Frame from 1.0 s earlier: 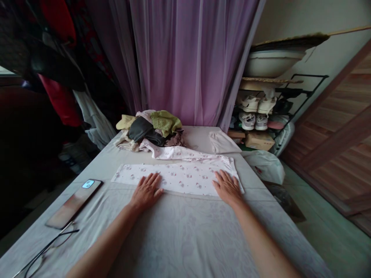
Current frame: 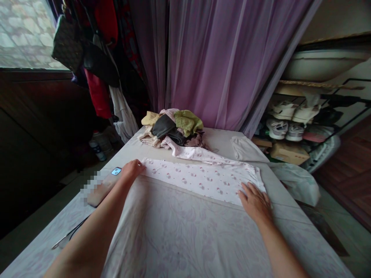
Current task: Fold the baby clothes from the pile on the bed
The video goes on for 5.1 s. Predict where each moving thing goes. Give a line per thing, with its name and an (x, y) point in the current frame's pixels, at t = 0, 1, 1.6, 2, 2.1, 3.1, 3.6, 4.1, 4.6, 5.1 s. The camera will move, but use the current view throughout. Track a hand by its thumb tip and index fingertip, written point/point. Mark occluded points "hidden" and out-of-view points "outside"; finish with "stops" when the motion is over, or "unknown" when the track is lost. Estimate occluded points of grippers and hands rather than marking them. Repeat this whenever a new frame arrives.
white baby pants with pink print: (197, 175) (199, 175) (200, 174) (200, 175) (204, 175) (206, 173) (204, 178) (206, 181) (201, 182) (200, 182)
left hand: (144, 166)/(140, 166) (150, 163)/(149, 156) (155, 167)/(153, 160) (169, 150)/(172, 142) (173, 145)/(179, 139) (174, 141)/(174, 140) (153, 158)/(158, 155) (167, 163)/(169, 162) (210, 171)/(209, 169) (213, 170)/(212, 170)
right hand: (241, 191)/(240, 184) (241, 191)/(240, 185) (241, 191)/(239, 185) (253, 178)/(248, 174) (257, 170)/(252, 164) (262, 165)/(260, 164) (271, 198)/(261, 192) (276, 195)/(269, 185) (258, 184)/(260, 184) (259, 186)/(259, 182)

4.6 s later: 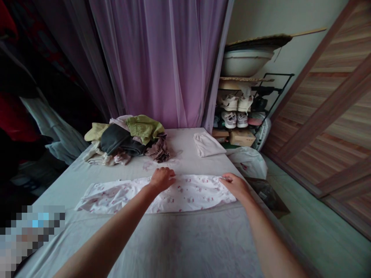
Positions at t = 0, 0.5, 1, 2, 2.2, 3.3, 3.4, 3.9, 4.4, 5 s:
white baby pants with pink print: (167, 195) (166, 196) (168, 193) (168, 194) (167, 193) (160, 188) (160, 187) (160, 188) stops
left hand: (174, 180)/(173, 177) (177, 177)/(177, 177) (181, 173)/(182, 171) (176, 170)/(178, 167) (170, 172)/(172, 168) (183, 213)/(187, 199) (180, 209)/(184, 198) (159, 205)/(167, 198) (145, 205)/(156, 198) (141, 209)/(153, 196)
right hand: (220, 180)/(222, 178) (220, 181)/(220, 177) (221, 181)/(218, 176) (222, 180)/(222, 176) (221, 182)/(223, 176) (225, 188)/(227, 179) (226, 184)/(229, 176) (224, 180)/(226, 175) (226, 184)/(229, 177) (222, 198)/(215, 194)

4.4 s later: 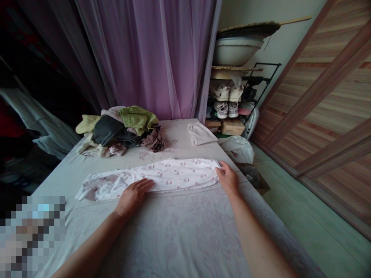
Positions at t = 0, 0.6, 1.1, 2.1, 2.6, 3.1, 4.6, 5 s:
left hand: (143, 189)/(153, 183) (139, 193)/(150, 182) (118, 195)/(130, 181) (93, 186)/(89, 193) (95, 179)/(94, 178) (90, 181)/(87, 172) (90, 178)/(86, 175) (89, 178)/(83, 174)
right hand: (216, 167)/(219, 161) (212, 178)/(207, 175) (206, 184)/(203, 184) (203, 185)/(202, 184) (203, 184)/(202, 183) (203, 184)/(202, 182) (169, 159)/(169, 161) (171, 157)/(171, 159)

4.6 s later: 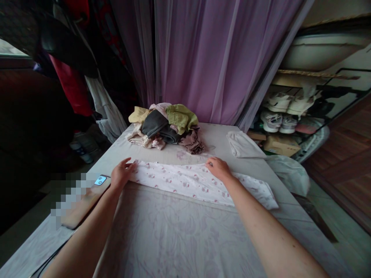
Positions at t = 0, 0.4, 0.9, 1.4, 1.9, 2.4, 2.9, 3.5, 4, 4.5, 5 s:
left hand: (135, 163)/(131, 159) (135, 162)/(130, 158) (133, 165)/(130, 156) (154, 175)/(153, 166) (157, 179)/(154, 167) (155, 177)/(153, 167) (135, 170)/(131, 170) (133, 166)/(131, 166) (133, 166)/(129, 164) (152, 173)/(150, 164) (135, 168)/(133, 165)
right hand: (207, 164)/(206, 166) (210, 163)/(208, 165) (191, 178)/(187, 169) (180, 196)/(178, 180) (173, 200)/(170, 185) (168, 202)/(165, 188) (173, 195)/(170, 189) (174, 195)/(172, 188) (175, 195)/(172, 189) (175, 195)/(172, 189) (210, 186)/(207, 178)

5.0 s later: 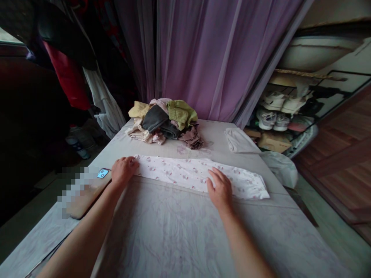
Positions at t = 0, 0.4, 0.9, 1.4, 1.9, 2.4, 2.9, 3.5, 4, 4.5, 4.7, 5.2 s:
left hand: (136, 162)/(134, 160) (137, 160)/(133, 162) (134, 158)/(131, 159) (134, 159)/(131, 161) (136, 161)/(131, 161) (134, 161)/(130, 161) (153, 167)/(150, 158) (170, 173)/(168, 163) (189, 178)/(189, 166) (191, 181)/(192, 169) (191, 181)/(192, 169) (192, 181)/(186, 165)
right hand: (209, 178)/(207, 171) (257, 183)/(261, 185) (260, 181)/(261, 180) (262, 184)/(263, 176) (259, 187)/(257, 180) (258, 187)/(255, 183) (249, 187)/(248, 183) (208, 161)/(201, 157) (207, 162)/(203, 164) (202, 154)/(206, 158) (201, 155)/(205, 158) (193, 171)/(188, 163)

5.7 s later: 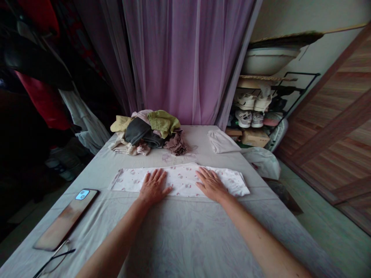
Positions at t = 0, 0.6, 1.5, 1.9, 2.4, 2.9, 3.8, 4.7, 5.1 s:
left hand: (171, 187)/(166, 172) (131, 182)/(131, 174) (183, 187)/(184, 178) (205, 189)/(201, 176) (196, 161)/(198, 162) (195, 162)/(193, 162) (192, 159)/(189, 164) (176, 165)/(179, 165) (181, 187)/(180, 186)
right hand: (197, 182)/(195, 172) (223, 188)/(221, 179) (240, 175)/(239, 179) (238, 178)/(237, 176) (239, 180)/(239, 178) (234, 170)/(235, 176) (218, 181)/(215, 181) (199, 194)/(197, 196) (196, 192)/(197, 194)

